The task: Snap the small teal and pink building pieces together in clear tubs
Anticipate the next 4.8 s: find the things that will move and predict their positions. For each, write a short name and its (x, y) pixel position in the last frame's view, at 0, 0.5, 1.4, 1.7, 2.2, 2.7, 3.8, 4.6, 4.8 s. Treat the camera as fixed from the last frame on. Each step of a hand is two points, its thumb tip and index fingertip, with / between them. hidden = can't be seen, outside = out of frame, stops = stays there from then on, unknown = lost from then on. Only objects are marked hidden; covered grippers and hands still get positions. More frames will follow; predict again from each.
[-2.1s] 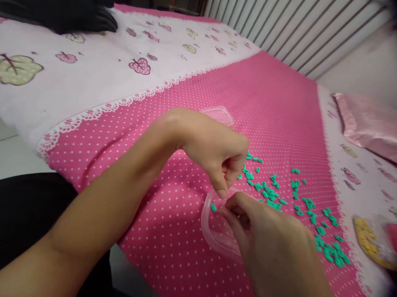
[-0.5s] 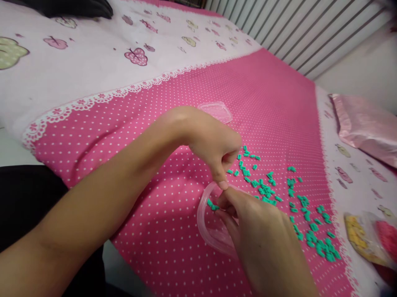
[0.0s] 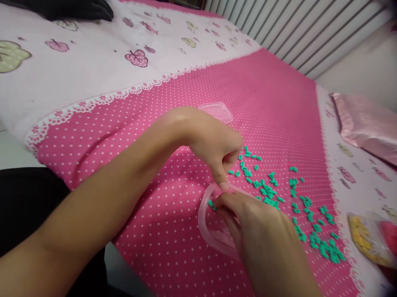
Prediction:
small teal building piece: (215, 208) (216, 208) (217, 208) (219, 203) stops
left hand: (221, 185)/(212, 181) (219, 184)/(212, 177) (241, 185)/(209, 170) (240, 184)/(209, 171) (234, 177)/(210, 172) (230, 177)/(209, 174) (231, 182)/(211, 179) (228, 145)/(233, 148) (214, 153)/(222, 155)
right hand: (232, 207)/(215, 204) (249, 213)/(225, 208) (224, 199)/(222, 204) (227, 194)/(221, 197) (215, 199)/(211, 197) (213, 197)/(214, 196) (226, 192)/(218, 196) (296, 193)/(288, 191) (291, 180)/(283, 178)

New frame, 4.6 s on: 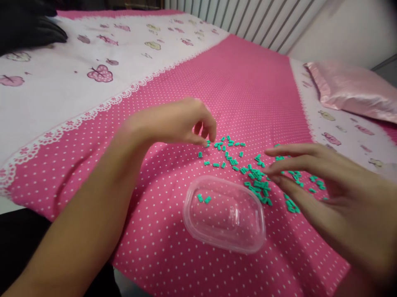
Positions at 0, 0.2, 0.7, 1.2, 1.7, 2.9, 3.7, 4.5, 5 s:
small teal building piece: (200, 154) (200, 154) (209, 155) (235, 177) (219, 204) (213, 198) stops
small teal building piece: (207, 163) (207, 163) (207, 163) (207, 163) (207, 163) (207, 163) (207, 163) (226, 162) (231, 195)
left hand: (204, 143)/(212, 144) (196, 152)/(204, 153) (207, 156)/(207, 157) (232, 182)/(233, 178) (214, 167)/(221, 152) (214, 174)/(214, 172) (212, 164)/(214, 166) (223, 168)/(225, 159) (220, 170)/(221, 154)
right hand: (271, 174)/(263, 174) (270, 162)/(264, 161) (260, 161)/(251, 159) (246, 180)/(239, 180) (243, 210)/(232, 224) (224, 195)/(221, 212) (244, 195)/(240, 201) (250, 169)/(246, 164) (242, 193)/(234, 198)

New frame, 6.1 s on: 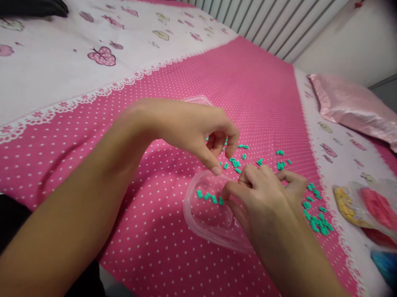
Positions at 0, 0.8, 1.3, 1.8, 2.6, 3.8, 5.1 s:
small teal building piece: hidden hidden hidden (218, 162) (249, 185) (228, 202) (226, 204)
left hand: (220, 173)/(224, 159) (217, 177)/(216, 167) (220, 167)/(218, 167) (214, 165)/(218, 162) (246, 182)/(268, 165) (230, 162)/(238, 148) (222, 146)/(228, 141)
right hand: (237, 187)/(230, 198) (234, 188)/(229, 196) (237, 189)/(231, 195) (269, 165)/(264, 165) (254, 182)/(248, 183) (245, 206)/(232, 211) (303, 162)/(294, 162)

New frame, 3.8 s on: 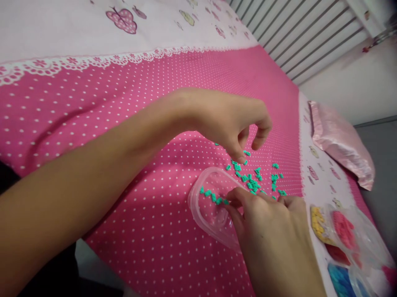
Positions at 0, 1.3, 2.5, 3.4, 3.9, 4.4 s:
small teal building piece: hidden hidden (221, 145) (223, 191) (197, 200) (194, 196)
left hand: (241, 163)/(250, 151) (234, 146)/(239, 143) (220, 144)/(221, 144) (227, 172)/(241, 154) (215, 167)/(233, 148) (213, 167)/(233, 150)
right hand: (242, 208)/(228, 210) (306, 176)/(297, 175) (279, 167)/(268, 163) (226, 192)/(227, 200) (208, 198)/(203, 207) (209, 188)/(197, 198)

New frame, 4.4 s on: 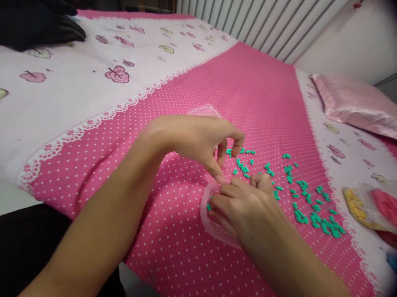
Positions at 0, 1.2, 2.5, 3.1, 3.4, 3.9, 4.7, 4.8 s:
small teal building piece: hidden hidden (224, 150) (263, 178) (251, 179) (220, 214) (212, 207) (212, 207)
left hand: (218, 178)/(233, 158) (214, 175)/(233, 158) (219, 149)/(219, 149) (250, 180)/(257, 176) (246, 181)/(250, 174) (227, 160)/(229, 148) (220, 165)/(223, 153) (217, 165)/(221, 154)
right hand: (220, 197)/(213, 209) (223, 191)/(219, 205) (262, 165)/(255, 163) (256, 180)/(253, 179) (255, 182)/(249, 179) (231, 204)/(228, 210) (231, 188)/(227, 203) (229, 190)/(227, 204)

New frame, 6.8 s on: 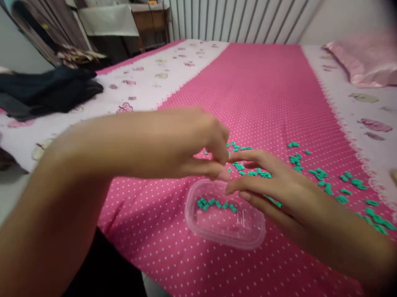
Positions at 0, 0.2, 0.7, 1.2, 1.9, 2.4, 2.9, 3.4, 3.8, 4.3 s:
small teal building piece: hidden hidden hidden hidden hidden hidden (231, 172) (229, 170) (242, 165) (237, 217)
left hand: (228, 187)/(212, 191) (205, 254)/(206, 210) (201, 239)/(202, 209) (200, 232)/(205, 206) (201, 226)/(205, 209) (201, 223)/(207, 208) (199, 217)/(204, 206) (198, 208)/(214, 195) (199, 214)/(209, 202) (197, 208)/(206, 209)
right hand: (243, 189)/(226, 196) (233, 202)/(217, 203) (236, 216)/(222, 221) (232, 218)/(223, 223) (231, 218)/(221, 224) (231, 218)/(217, 220) (266, 168)/(254, 168) (232, 169)/(227, 169) (247, 169)/(239, 167) (241, 211)/(237, 223)

